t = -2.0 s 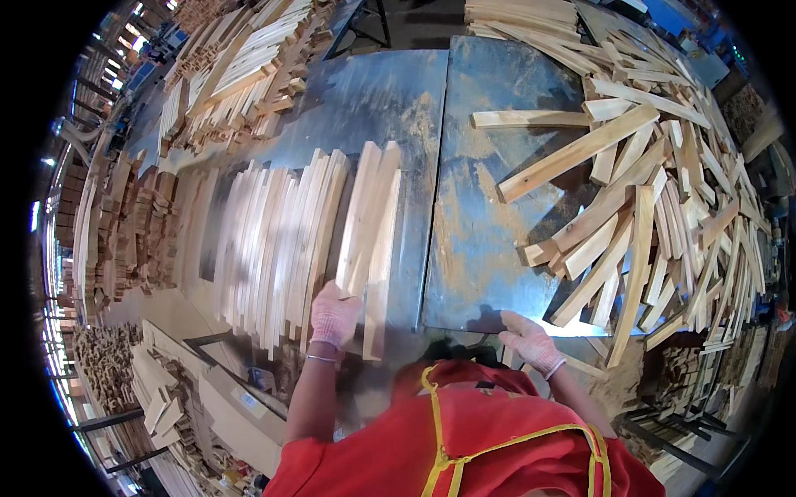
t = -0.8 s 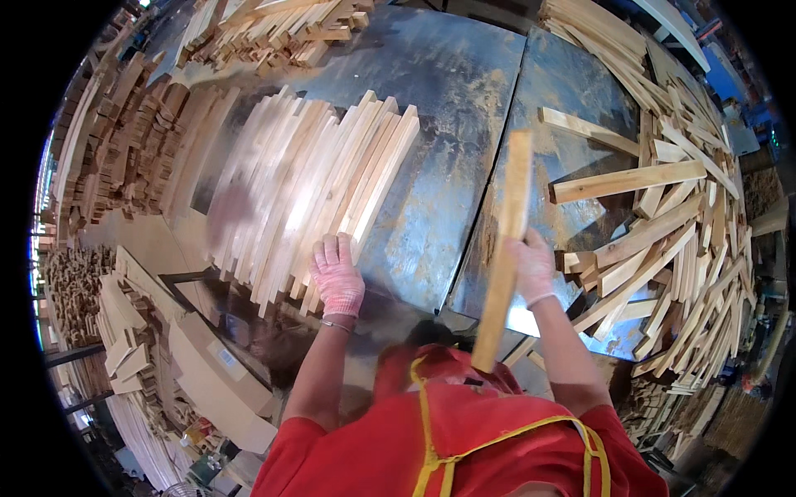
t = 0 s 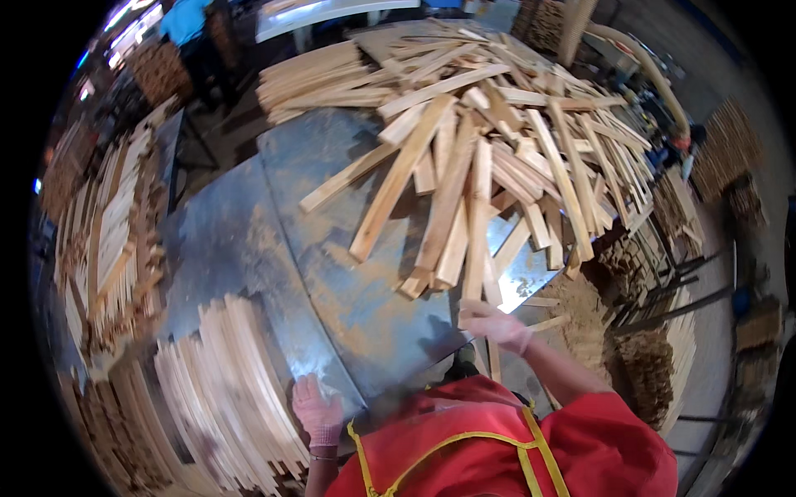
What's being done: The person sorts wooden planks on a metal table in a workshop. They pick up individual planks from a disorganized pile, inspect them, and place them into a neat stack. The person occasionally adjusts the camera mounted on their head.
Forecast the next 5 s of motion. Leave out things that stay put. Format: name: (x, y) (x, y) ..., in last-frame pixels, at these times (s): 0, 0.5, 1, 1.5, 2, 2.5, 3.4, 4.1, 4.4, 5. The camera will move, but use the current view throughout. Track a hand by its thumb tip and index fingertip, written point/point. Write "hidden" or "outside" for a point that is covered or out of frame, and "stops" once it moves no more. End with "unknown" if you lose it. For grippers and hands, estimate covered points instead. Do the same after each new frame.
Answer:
knotted tan plank: (445, 199) (460, 182) (360, 295) (274, 379) hidden hidden hidden hidden hidden hidden
light wooden plank: hidden hidden hidden hidden (440, 188) (428, 187) (349, 325) (349, 327) (352, 321) (358, 335)
yellowish wooden plank: hidden hidden hidden hidden (551, 202) (547, 220) (431, 232) (434, 229) (446, 253) (372, 326)
reddish-brown plank: hidden hidden hidden hidden hidden hidden (504, 213) (520, 213) stops
left hand: (333, 397)/(311, 375) (451, 250)/(418, 230) (384, 379)/(367, 371) (330, 403)/(301, 390) (466, 308)/(449, 269) (434, 291)/(421, 256) (329, 401)/(328, 400) (354, 378)/(334, 365) (359, 387)/(333, 371) (409, 375)/(390, 352)
right hand: (465, 324)/(459, 309) (586, 222)/(605, 216) (536, 243)/(531, 230) (531, 288)/(527, 280) (584, 211)/(595, 198) (562, 193)/(566, 180) (492, 222)/(506, 185) (421, 220)/(447, 190) (439, 257)/(450, 217) (389, 359)/(380, 319)

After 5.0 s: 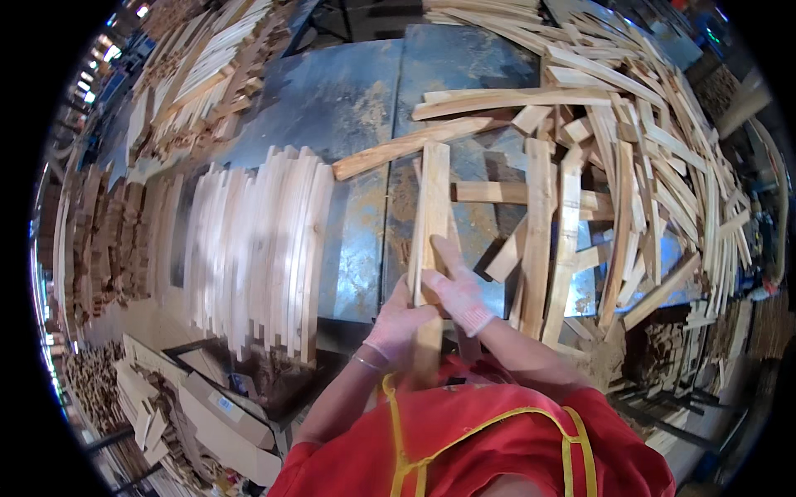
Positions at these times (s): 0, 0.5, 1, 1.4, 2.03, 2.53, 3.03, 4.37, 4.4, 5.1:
light wooden plank: (417, 242) (377, 247) (315, 240) hidden hidden hidden hidden hidden hidden hidden
yellowish wooden plank: (432, 242) (404, 251) (333, 244) hidden hidden hidden hidden hidden hidden hidden
tan wooden plank: (455, 242) (453, 234) (468, 250) (421, 234) (335, 259) hidden hidden hidden hidden hidden
beige wooden plank: (537, 236) (537, 236) (537, 236) (537, 236) (473, 239) (343, 241) hidden hidden hidden hidden
pale plank with dark marks: (566, 242) (566, 242) (566, 242) (566, 242) (566, 242) (563, 253) (499, 245) hidden hidden hidden
reddish-brown plank: (623, 230) (623, 230) (623, 230) (623, 230) (623, 230) (623, 230) (622, 223) (297, 219) (306, 212) (317, 256)
golden wooden plank: hidden hidden (664, 297) (664, 297) (664, 297) (664, 297) (664, 297) (664, 297) (664, 297) (600, 283)
left hand: (440, 310)/(434, 278) (399, 331)/(378, 289) (327, 312)/(301, 284) (413, 292)/(408, 282) (454, 304)/(435, 276) (338, 293)/(312, 261) (477, 282)/(461, 264) (306, 251)/(289, 234) (310, 249)/(290, 231) (470, 324)/(463, 275)
right hand: (429, 283)/(445, 241) (461, 262)/(470, 227) (472, 265)/(467, 256) (460, 280)/(464, 252) (449, 278)/(472, 246) (537, 285)/(557, 257) (602, 264)/(626, 247) (620, 293)/(630, 285) (637, 296)/(648, 295) (550, 312)/(543, 302)

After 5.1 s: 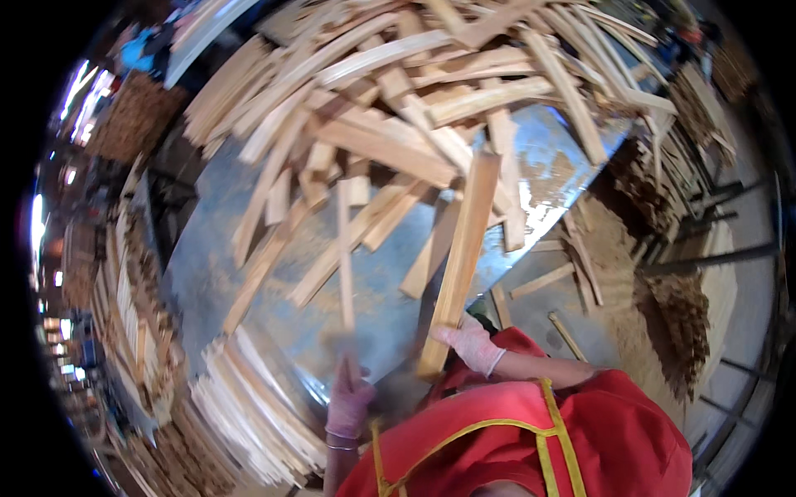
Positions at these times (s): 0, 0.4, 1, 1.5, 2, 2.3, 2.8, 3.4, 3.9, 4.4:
pale wooden plank: (345, 261) (348, 320) (328, 318) (308, 343) (290, 375) hidden hidden hidden hidden hidden
golden wooden plank: (463, 258) (334, 324) (313, 310) (300, 349) (283, 382) hidden hidden hidden hidden hidden
light wooden plank: hidden (491, 93) (491, 93) (461, 107) (298, 341) (282, 372) hidden hidden hidden hidden
pinkish wooden plank: hidden (371, 152) (371, 152) (371, 152) (371, 152) (371, 152) (347, 191) (324, 329) (303, 377) hidden
pale wooden plank: hidden hidden hidden hidden hidden (453, 155) (453, 155) (427, 178) (341, 321) (292, 366)
left hand: (372, 389)/(348, 354) (372, 374)/(348, 365) (358, 364)/(322, 351) (345, 368)/(328, 374) (339, 361)/(305, 357) (327, 388)/(300, 382) (377, 323)/(341, 314) (378, 398)/(361, 390) (382, 357)/(356, 349) (336, 366)/(304, 355)
right hand: (434, 328)/(431, 315) (386, 404)/(391, 394) (377, 370)/(372, 360) (480, 134)/(477, 128) (384, 380)/(373, 355) (374, 349)/(367, 323) (417, 262)/(413, 217) (448, 212)/(435, 194) (405, 386)/(397, 374) (411, 162)/(409, 130)

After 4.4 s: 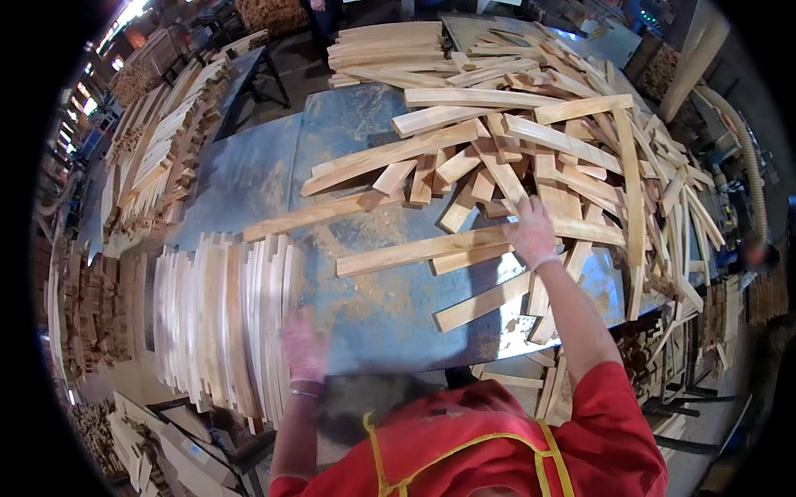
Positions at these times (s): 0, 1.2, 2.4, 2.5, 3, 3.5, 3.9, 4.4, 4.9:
long beige plank: (429, 251) hidden (477, 311) (475, 314) (402, 338) (332, 321) hidden hidden hidden
bundle of pale planks: hidden hidden hidden hidden hidden hidden (308, 335) (344, 312) (270, 173)
left hand: (324, 338)/(304, 308) (323, 362)/(307, 347) (436, 357)/(426, 324) (428, 355)/(424, 330) (377, 408)/(364, 385) (324, 389)/(318, 389) (290, 417)/(296, 423) (320, 315)/(308, 324) (252, 278)/(203, 253)
right hand: (509, 226)/(524, 202) (435, 282)/(419, 256) (496, 273)/(494, 255) (563, 242)/(563, 220) (477, 249)/(476, 218) (324, 299)/(333, 296) (321, 321)/(328, 302) (345, 301)/(365, 283) (294, 248)/(309, 200)

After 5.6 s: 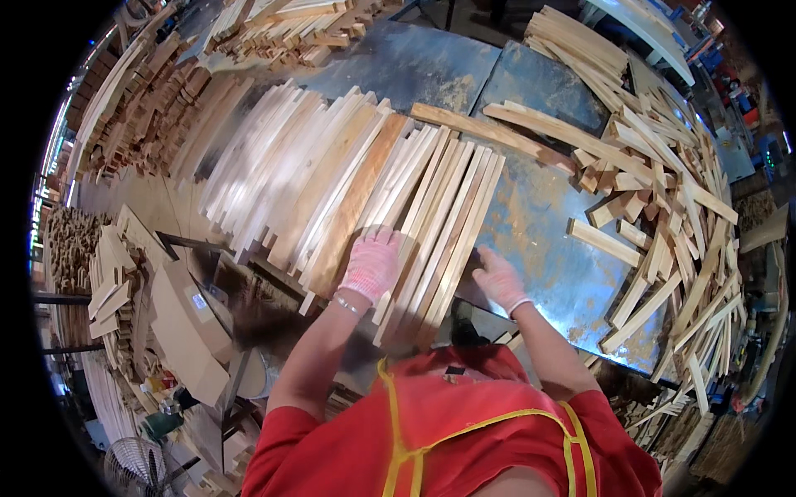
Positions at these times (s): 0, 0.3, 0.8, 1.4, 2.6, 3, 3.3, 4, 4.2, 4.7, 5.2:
orange-grained plank: (491, 132) (491, 132) (491, 132) (491, 132) (491, 132) (473, 127) (450, 146) (374, 172) (395, 193) (401, 195) hidden
long light plank: (572, 139) (572, 139) (572, 139) (572, 139) (572, 139) (572, 139) (576, 148) (516, 250) (552, 208) (479, 205) (387, 212)
bundle of pale planks: (442, 236) (440, 226) (437, 215) (421, 224) (365, 192) (365, 192) (365, 192) hidden hidden hidden hidden
left hand: (392, 256)/(396, 237) (426, 321)/(425, 296) (435, 281)/(422, 260) (369, 222)/(356, 203) (294, 199)/(281, 163) (319, 208)/(311, 184) (443, 227)/(417, 194) (364, 272)/(359, 240) (367, 292)/(366, 260) (396, 274)/(390, 240) (404, 298)/(398, 277)
right hand: (477, 271)/(482, 246) (468, 250)/(463, 232) (477, 138)/(489, 122) (440, 247)/(453, 236) (432, 173)/(439, 172) (490, 167)/(500, 160) (553, 138)/(556, 133) (511, 253)/(516, 249) (544, 209)/(547, 214) (474, 199)/(478, 207) (577, 358)/(569, 368)

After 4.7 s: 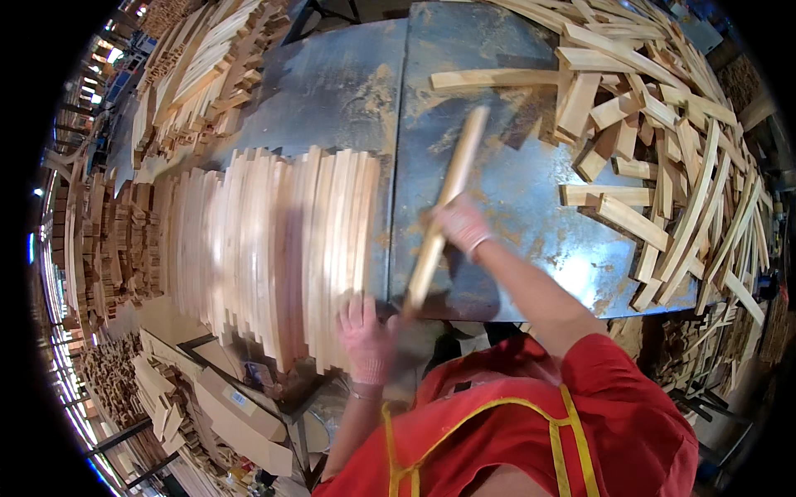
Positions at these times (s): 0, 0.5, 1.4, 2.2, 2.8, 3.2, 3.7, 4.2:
long light plank: (448, 209) (358, 258) hidden hidden hidden hidden hidden hidden
pair of pale planks: hidden hidden (684, 213) (680, 205) (465, 214) (367, 248) (382, 245) hidden
long light plank: hidden hidden hidden (528, 80) (528, 80) (490, 89) (446, 126) (395, 197)
left hand: (390, 320)/(368, 293) (409, 334)/(396, 316) (432, 245)/(420, 243) (424, 279)/(386, 264) (468, 270)/(461, 252) (379, 298)/(348, 273) (517, 284)/(506, 248) (444, 266)/(428, 245)
right hand: (436, 211)/(447, 213) (610, 323)/(605, 336) (653, 305)/(641, 290) (667, 224)/(694, 221) (514, 288)/(501, 252) (619, 115)/(624, 80) (569, 97)/(557, 89) (581, 283)/(583, 250)

